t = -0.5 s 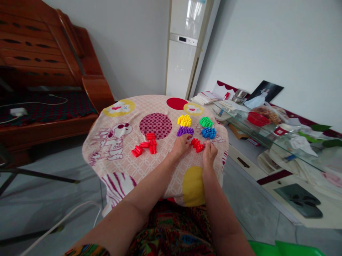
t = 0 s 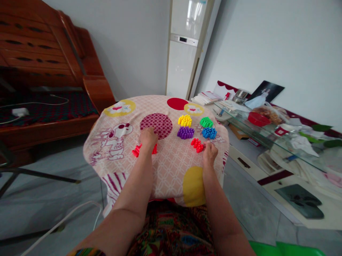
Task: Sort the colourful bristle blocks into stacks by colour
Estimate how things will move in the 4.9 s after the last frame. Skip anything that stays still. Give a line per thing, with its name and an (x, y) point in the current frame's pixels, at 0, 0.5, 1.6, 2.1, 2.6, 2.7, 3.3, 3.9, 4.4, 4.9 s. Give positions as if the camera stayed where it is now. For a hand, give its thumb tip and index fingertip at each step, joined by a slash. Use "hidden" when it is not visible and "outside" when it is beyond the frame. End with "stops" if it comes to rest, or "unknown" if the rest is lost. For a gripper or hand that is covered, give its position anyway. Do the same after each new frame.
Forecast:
red block: (156, 138) (160, 139) (194, 144) hidden hidden hidden hidden hidden hidden hidden
red block: (145, 145) (145, 145) (145, 145) (145, 145) (146, 147) (147, 147) (188, 146) (190, 144) (190, 145) hidden
left hand: (155, 134)/(155, 130) (158, 136)/(161, 135) (191, 147)/(195, 145) (175, 142)/(177, 139) (146, 144)/(145, 143) (148, 143)/(147, 142) (188, 141)/(187, 144) (189, 149)/(191, 145) (186, 148)/(189, 142) (144, 147)/(147, 139)

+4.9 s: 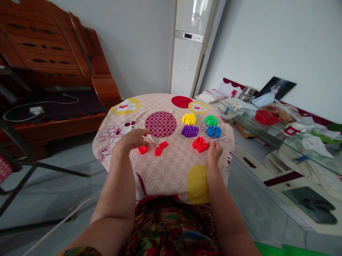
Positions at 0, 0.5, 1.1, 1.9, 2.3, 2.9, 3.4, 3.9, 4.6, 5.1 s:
red block: (143, 149) (172, 141) (188, 144) (193, 145) hidden hidden hidden hidden hidden hidden
red block: (164, 145) (164, 145) (164, 145) (164, 145) (172, 142) (185, 137) (192, 139) hidden hidden hidden
red block: (158, 151) (158, 151) (158, 151) (158, 151) (158, 151) (158, 151) (158, 151) (158, 151) (166, 146) (176, 143)
left hand: (149, 144)/(152, 137) (171, 140)/(173, 139) (185, 150)/(190, 143) (193, 150)/(192, 146) (181, 145)/(180, 140) (183, 141)/(186, 138) (189, 142)/(194, 139) (185, 140)/(190, 135) (165, 148)/(170, 143) (176, 146)/(176, 143)

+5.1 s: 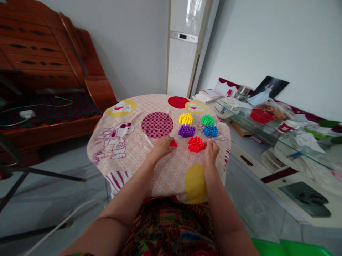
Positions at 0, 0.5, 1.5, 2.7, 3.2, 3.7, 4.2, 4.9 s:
red block: (173, 144) (187, 142) (188, 145) hidden hidden hidden hidden hidden
bunch of purple blocks: (186, 131) (186, 131) (186, 131) (172, 121) (170, 126) (166, 131) (161, 136) (161, 136)
bunch of blue blocks: (211, 131) (211, 131) (211, 131) (170, 135) (168, 131) (168, 131) (168, 131) (155, 133)
bunch of green blocks: (208, 121) (208, 121) (208, 121) (208, 121) (206, 121) (174, 123) (173, 128) (181, 130)
bunch of yellow blocks: (186, 119) (186, 119) (186, 119) (186, 119) (186, 119) (169, 122) (169, 112) (160, 121)
left hand: (173, 146)/(173, 144) (183, 143)/(187, 140) (174, 137)/(176, 137) (160, 120)/(159, 114) (159, 118)/(157, 116) (159, 116)/(160, 115) (169, 114)/(171, 112) (166, 132)/(174, 129)
right hand: (210, 140)/(204, 142) (211, 140)/(204, 142) (210, 140)/(204, 142) (165, 123)/(160, 123) (212, 115)/(211, 117) (171, 114)/(169, 115) (178, 106)/(174, 107) (175, 111)/(171, 117)

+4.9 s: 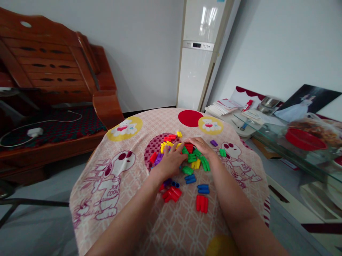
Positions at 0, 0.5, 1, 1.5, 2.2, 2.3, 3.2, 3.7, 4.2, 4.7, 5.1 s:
bunch of blue blocks: (162, 173) (152, 169) (152, 168) (148, 168) stops
bunch of green blocks: (196, 161) (191, 164) (191, 164) (189, 165) (182, 161) (182, 161) hidden hidden hidden hidden hidden
yellow block: hidden hidden hidden hidden (181, 139) (181, 139) (189, 143) (196, 135) stops
yellow block: hidden hidden hidden hidden hidden hidden (176, 146) (176, 146) (176, 148) (186, 144) (184, 145)
left hand: (177, 167)/(187, 161) (158, 149)/(156, 141) (160, 142)/(160, 136) (150, 140)/(151, 136) (144, 141)/(146, 138) (144, 141)/(146, 138) (145, 142)/(146, 141) stops
right hand: (189, 138)/(184, 143) (206, 141)/(206, 146) (197, 149)/(195, 143) (200, 169)/(202, 158) (213, 146)/(212, 145) (199, 147)/(198, 145) (190, 144)/(189, 141) (199, 136)/(199, 133) (175, 151)/(171, 147) (188, 145)/(184, 141) (180, 149)/(185, 146)

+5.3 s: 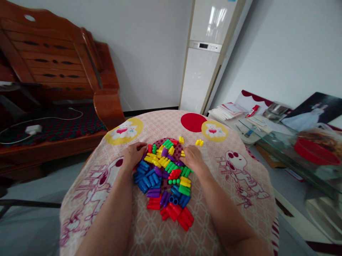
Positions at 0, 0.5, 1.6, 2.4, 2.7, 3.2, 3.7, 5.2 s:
yellow block: (183, 154) (196, 150) hidden (199, 146) (199, 146) hidden hidden hidden
yellow block: (172, 151) (172, 151) (172, 151) (177, 153) (178, 154) (199, 146) stops
left hand: (145, 147)/(146, 146) (146, 147)/(147, 146) (158, 150)/(162, 147) (149, 149)/(151, 145) (150, 150)/(152, 147) (150, 150)/(152, 147) (150, 149)/(151, 149) (158, 145)/(160, 144)
right hand: (180, 157)/(183, 154) (197, 150)/(199, 152) (194, 144)/(194, 147) (179, 155)/(174, 150) (178, 157)/(176, 152) (202, 146)/(202, 145) (199, 144)/(201, 144) (203, 149)/(203, 149)

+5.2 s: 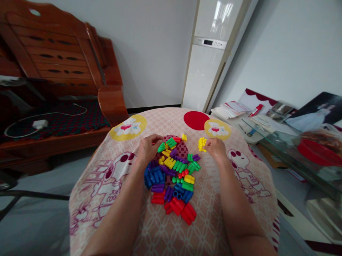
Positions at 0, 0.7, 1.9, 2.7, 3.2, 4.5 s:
yellow block: (169, 163) (169, 163) (165, 161) (186, 140) (205, 144) (205, 145)
yellow block: hidden hidden hidden (165, 152) (165, 153) (170, 147)
left hand: (162, 141)/(164, 140) (158, 149)/(163, 146) (161, 156)/(163, 158) (161, 157)/(164, 157) (162, 156)/(164, 158) (170, 145)/(168, 143)
right hand: (205, 147)/(205, 147) (201, 142)/(202, 143) (168, 165)/(165, 160) (192, 142)/(190, 143) (211, 142)/(209, 144) (171, 151)/(171, 145)

